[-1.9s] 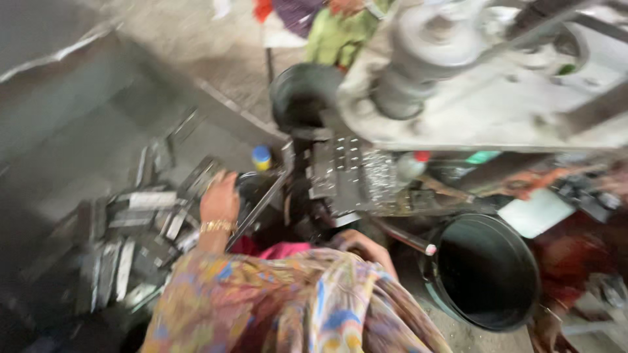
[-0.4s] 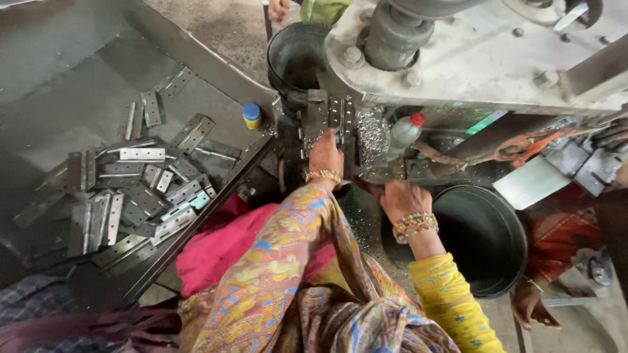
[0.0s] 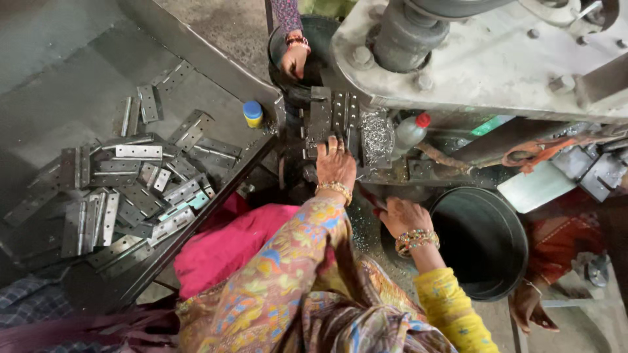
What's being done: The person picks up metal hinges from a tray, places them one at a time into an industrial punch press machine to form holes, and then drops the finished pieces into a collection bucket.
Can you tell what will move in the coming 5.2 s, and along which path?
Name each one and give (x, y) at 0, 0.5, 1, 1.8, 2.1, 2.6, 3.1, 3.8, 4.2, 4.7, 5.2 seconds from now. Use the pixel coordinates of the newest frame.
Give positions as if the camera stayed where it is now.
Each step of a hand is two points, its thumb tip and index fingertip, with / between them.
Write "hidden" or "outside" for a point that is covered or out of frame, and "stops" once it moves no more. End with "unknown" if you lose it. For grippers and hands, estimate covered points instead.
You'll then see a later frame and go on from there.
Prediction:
metal press lever with red tip: (378, 203) (377, 213) (376, 211) (371, 221) (381, 222) (383, 215) (373, 202) (376, 217) (370, 207) (369, 219) (374, 220)
steel hinge with holes: (345, 110) (340, 103) (339, 86) hidden hidden hidden hidden hidden hidden hidden hidden
steel hinge with holes: (342, 144) (341, 137) (341, 123) (338, 119) (341, 115) (344, 161) (337, 150) (343, 140) (339, 129) (341, 119) (348, 109)
left hand: (347, 160)/(342, 153) (344, 157)/(338, 148) (343, 144)/(339, 138) (337, 137)/(337, 124) (342, 136)/(338, 123) (338, 185)/(342, 171) (340, 167)/(337, 158) (345, 161)/(340, 160) (338, 152)/(334, 149) (339, 141)/(335, 131) (345, 134)/(343, 122)
right hand: (378, 211)/(390, 209) (374, 216)/(386, 218) (374, 219)/(386, 222) (368, 229)/(377, 234) (377, 226)/(386, 228) (386, 196)/(400, 191) (383, 196)/(391, 198) (379, 222)/(391, 225) (376, 215)/(386, 217) (371, 232)/(378, 232) (374, 238)/(380, 240)

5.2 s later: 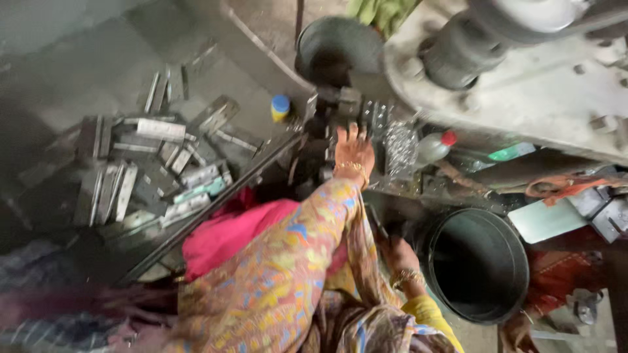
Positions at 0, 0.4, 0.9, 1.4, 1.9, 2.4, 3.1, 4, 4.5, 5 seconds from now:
metal press lever with red tip: (382, 232) (407, 219) (407, 219) (398, 216) (396, 218) (388, 217) (388, 213) (389, 238) (394, 209) (385, 208)
steel hinge with holes: (373, 120) (367, 124) (367, 124) (367, 124) (367, 124) (367, 124) (371, 105) hidden hidden hidden
steel hinge with holes: (235, 141) (235, 141) (235, 137) (243, 139) (245, 138) (360, 158) (363, 141) (365, 120) (370, 170) (359, 165)
left hand: (367, 143)/(367, 132) (244, 145)/(246, 137) (234, 141)/(235, 132) (246, 143)/(244, 127) (247, 137)/(246, 119) (362, 176)/(359, 164) (362, 162)/(360, 152) (363, 145)/(361, 133) (354, 188)/(358, 178) (354, 182)/(350, 178)
right hand: (379, 249)/(384, 252) (434, 246)/(433, 233) (439, 242)/(444, 225) (404, 234)/(417, 218) (396, 231)/(409, 220) (389, 230)/(401, 221) (392, 234)/(402, 232) (388, 244)/(392, 245) (396, 196)/(406, 198) (394, 209)/(404, 213)

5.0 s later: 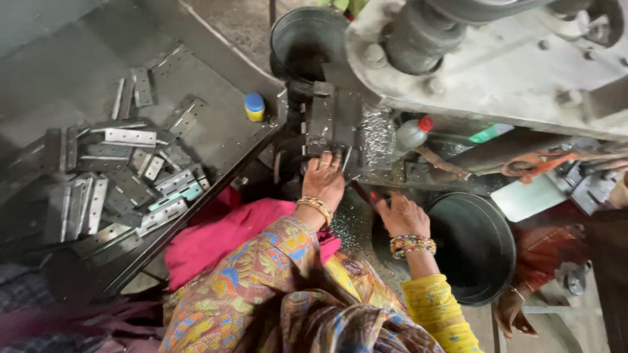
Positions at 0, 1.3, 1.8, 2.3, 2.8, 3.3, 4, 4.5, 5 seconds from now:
metal press lever with red tip: (372, 198) (363, 222) (371, 215) (379, 217) (365, 209) (356, 215) (396, 242) stops
steel hinge with holes: (339, 161) (339, 131) (345, 121) (347, 112) (338, 125) stops
steel hinge with holes: (185, 116) (185, 116) (185, 116) (185, 116) (185, 116) (203, 135) (269, 184) (310, 206) (332, 179)
left hand: (338, 176)/(334, 173) (341, 156)/(338, 151) (343, 148)/(341, 140) (347, 138)/(342, 130) (207, 143)/(200, 136) (209, 141)/(194, 133) (262, 189)/(268, 164) (307, 201)/(311, 186) (315, 163)/(311, 159)
right hand: (380, 200)/(390, 202) (365, 227)/(377, 233) (378, 225)/(382, 224) (379, 219)/(393, 222) (379, 208)/(394, 208) (373, 210)/(385, 209) (330, 218)/(350, 193) (313, 221)/(315, 199) (363, 186)/(375, 170)

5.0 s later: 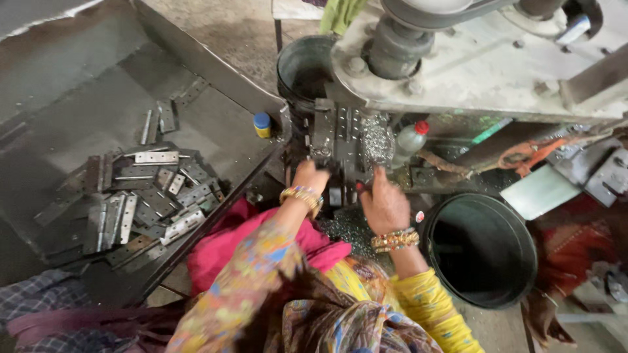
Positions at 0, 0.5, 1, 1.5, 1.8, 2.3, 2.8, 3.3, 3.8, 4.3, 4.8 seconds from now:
metal press lever with red tip: (392, 202) (364, 192) (370, 205) (371, 202) (369, 218) (371, 202) (369, 191) (366, 189) (370, 218) (372, 219) (372, 209)
steel hinge with holes: (348, 125) (348, 125) (342, 107) (342, 106) (343, 104) hidden hidden hidden hidden hidden hidden
steel hinge with holes: (341, 183) (338, 159) (342, 146) (343, 144) (342, 141) (342, 122) (342, 157) (339, 156) (339, 142) (343, 137) (345, 127)
left hand: (325, 170)/(321, 167) (343, 178)/(340, 174) (347, 166)/(341, 160) (348, 159)/(343, 152) (343, 162)/(341, 155) (342, 145)/(342, 134) (339, 180)/(342, 166) (348, 169)/(344, 165) (345, 167)/(340, 160) (343, 159)/(340, 157) (347, 154)/(344, 144)
right hand: (369, 186)/(379, 171) (373, 213)/(383, 208) (377, 222)/(388, 223) (378, 230)/(390, 231) (376, 230)/(387, 232) (382, 227)/(396, 228) (381, 197)/(396, 195) (377, 190)/(392, 204) (375, 231)/(381, 236) (383, 236)/(390, 236) (387, 226)/(396, 229)

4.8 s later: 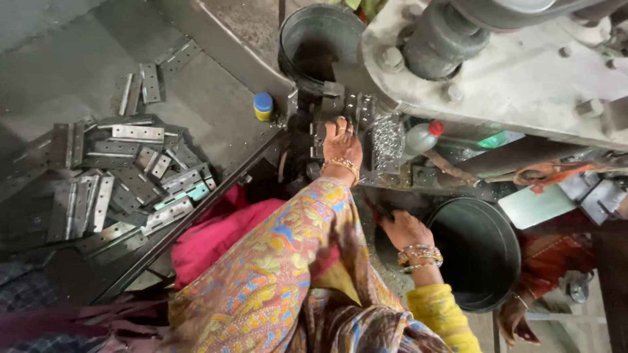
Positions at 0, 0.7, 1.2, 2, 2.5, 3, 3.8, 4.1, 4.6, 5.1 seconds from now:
metal press lever with red tip: (379, 212) (364, 220) (382, 213) (385, 228) (380, 197) (379, 200) (375, 222) (369, 222) (371, 223) (375, 210)
steel hinge with holes: (357, 116) (335, 105) (353, 121) (353, 121) (353, 121) (353, 121) hidden hidden hidden hidden
steel hinge with holes: (180, 56) (180, 56) (180, 56) (189, 84) (321, 142) (355, 151) (353, 129) (350, 118) (351, 113) (358, 147)
steel hinge with holes: (150, 82) (150, 82) (135, 88) (241, 145) stops
steel hinge with holes: (127, 93) (127, 93) (115, 99) (175, 122) (224, 140) stops
left hand: (354, 143)/(351, 132) (339, 137)/(335, 128) (165, 106)/(128, 89) (207, 95)/(204, 88) (312, 138)/(312, 132) (349, 175)/(344, 169) (348, 152)/(346, 146) (349, 140)/(346, 129) (346, 139)/(345, 125) (365, 147)/(359, 140)
right hand: (386, 222)/(395, 226) (363, 224)/(372, 227) (397, 221)/(415, 210) (394, 224)/(408, 219) (387, 200)/(404, 206) (385, 212)/(393, 205) (372, 227)/(382, 231) (367, 231)/(379, 230) (369, 229)/(379, 237) (371, 216)/(386, 221)

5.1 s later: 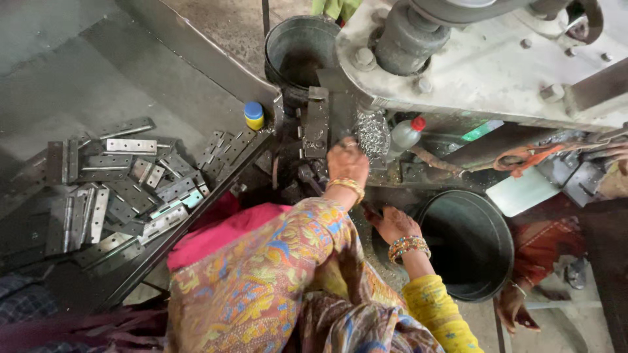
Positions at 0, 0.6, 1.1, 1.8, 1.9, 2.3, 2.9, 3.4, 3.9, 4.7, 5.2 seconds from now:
metal press lever with red tip: (371, 210) (369, 228) (376, 227) (376, 224) (371, 215) (368, 222) (380, 222) (380, 232) (400, 233) stops
steel hinge with holes: (346, 149) (340, 142) (345, 133) (347, 127) (344, 122) (342, 122) (342, 129) stops
steel hinge with holes: (232, 154) (232, 154) (232, 154) (232, 154) (232, 154) (232, 154) (232, 154) (235, 155) (290, 194) (315, 199) (329, 192)
left hand: (356, 149)/(350, 144) (343, 171)/(340, 157) (347, 162)/(344, 161) (345, 154)/(342, 150) (342, 157)/(338, 152) (342, 154)/(339, 150) (307, 163)/(296, 151) (243, 156)/(238, 143) (301, 192)/(292, 162) (309, 191)/(311, 179) (330, 182)/(328, 175)
right hand: (368, 216)/(384, 221) (373, 241)/(377, 239) (373, 235)/(382, 233) (377, 228)/(387, 230) (376, 223)/(387, 227) (369, 231)/(381, 236) (382, 232)/(395, 236) (378, 236)/(389, 237) (318, 225)/(313, 181) (323, 209)/(320, 194) (339, 198)/(336, 187)

